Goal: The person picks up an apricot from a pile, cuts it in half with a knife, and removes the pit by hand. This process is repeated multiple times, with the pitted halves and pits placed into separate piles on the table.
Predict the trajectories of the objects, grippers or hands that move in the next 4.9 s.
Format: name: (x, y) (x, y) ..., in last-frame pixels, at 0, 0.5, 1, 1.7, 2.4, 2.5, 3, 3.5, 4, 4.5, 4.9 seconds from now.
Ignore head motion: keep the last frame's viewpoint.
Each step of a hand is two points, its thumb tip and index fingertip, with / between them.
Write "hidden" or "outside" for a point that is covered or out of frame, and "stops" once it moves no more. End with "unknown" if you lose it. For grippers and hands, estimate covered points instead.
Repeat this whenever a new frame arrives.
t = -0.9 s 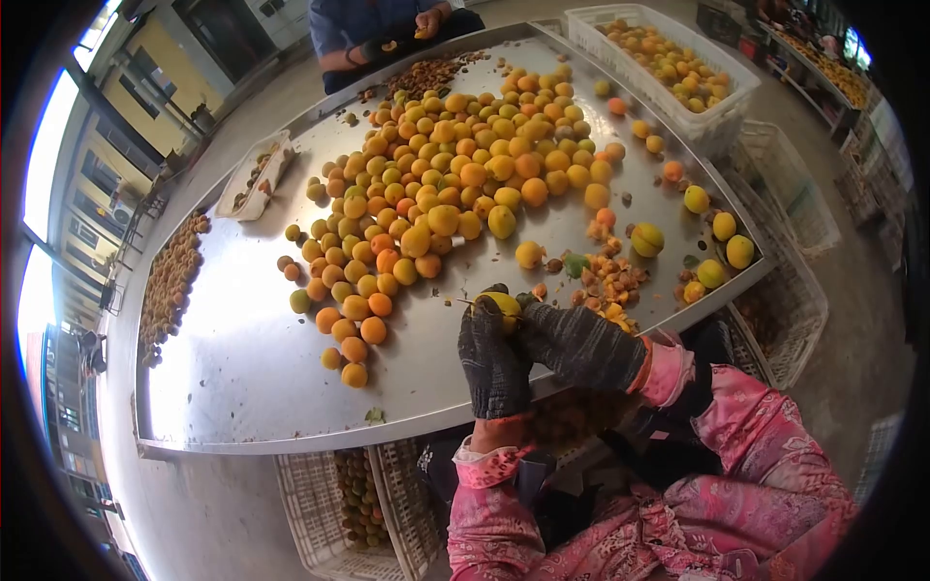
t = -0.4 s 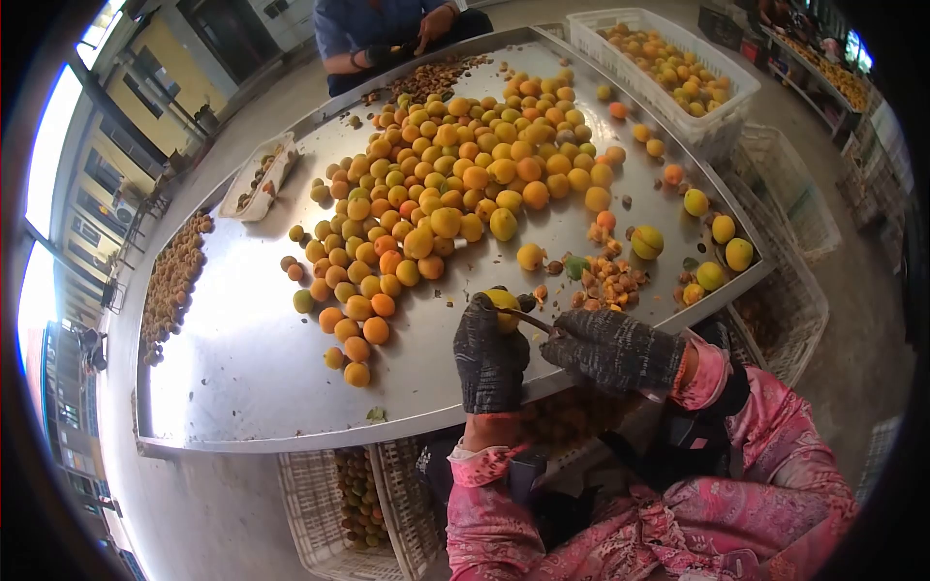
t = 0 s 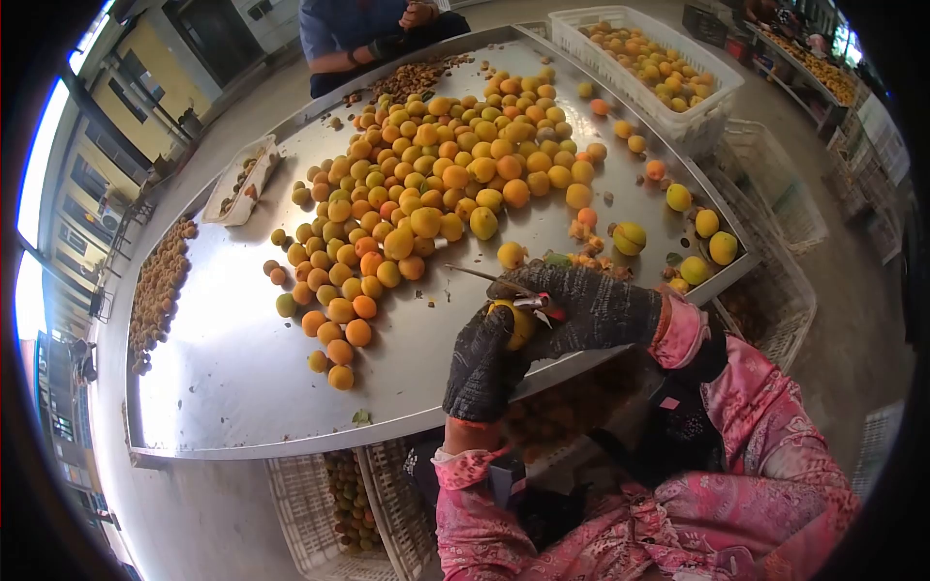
curved knife: (506, 286) (506, 284) (547, 371) (603, 199) (583, 195) (565, 189) (614, 216) (540, 217) (600, 214) (514, 248) (545, 282)
yellow apricot: (510, 321) (494, 320) (469, 312) (518, 317) (534, 322) (539, 325) (519, 311) (537, 326) (520, 316) (542, 333) (539, 332)
apricot half: hidden (520, 319) (552, 398) hidden hidden hidden hidden hidden hidden hidden hidden
left hand: (536, 340)/(521, 310) (480, 311)/(490, 303) (432, 307)/(461, 290) (480, 299)/(520, 295) (541, 304)/(529, 299) (547, 312)/(531, 299) (477, 298)/(517, 292) (554, 325)/(536, 298) (484, 300)/(516, 304) (563, 325)/(556, 297) (516, 299)/(533, 292)
right hand: (533, 341)/(506, 287) (510, 342)/(511, 285) (563, 402)/(550, 365) (560, 220)/(544, 206) (553, 223)/(543, 214) (544, 219)/(533, 219) (566, 227)/(561, 217) (498, 264)/(496, 251) (553, 239)/(545, 229) (491, 293)/(482, 274) (498, 305)/(493, 286)

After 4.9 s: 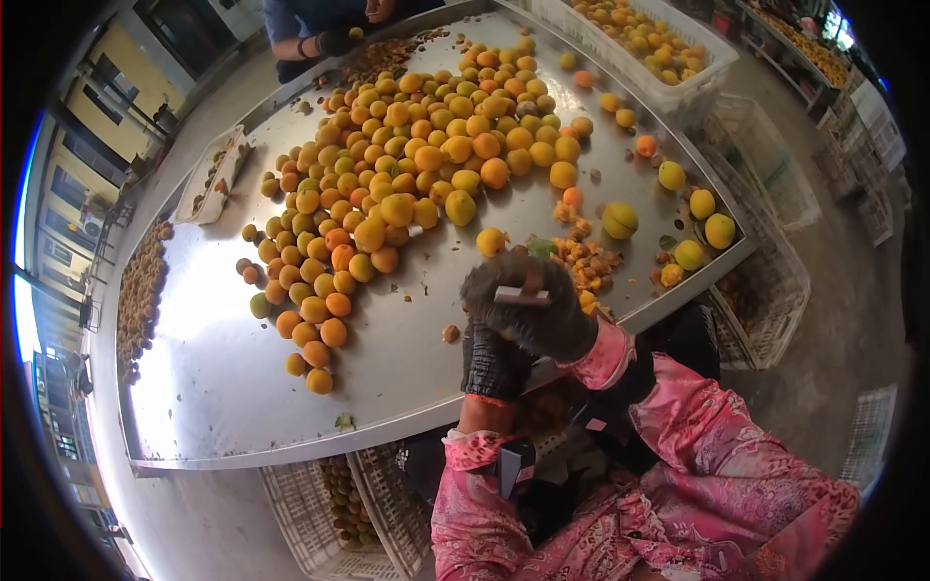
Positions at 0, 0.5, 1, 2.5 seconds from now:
curved knife: (529, 283) (495, 261) (574, 200) (519, 264)
yellow apricot: (524, 330) (520, 329) (515, 329) (475, 309)
left hand: (497, 297)/(516, 287) (537, 312)/(528, 283) (544, 326)/(511, 283) (440, 294)/(475, 287)
right hand: (475, 310)/(468, 290) (478, 302)/(460, 287) (529, 249)/(512, 231) (518, 310)/(520, 269)

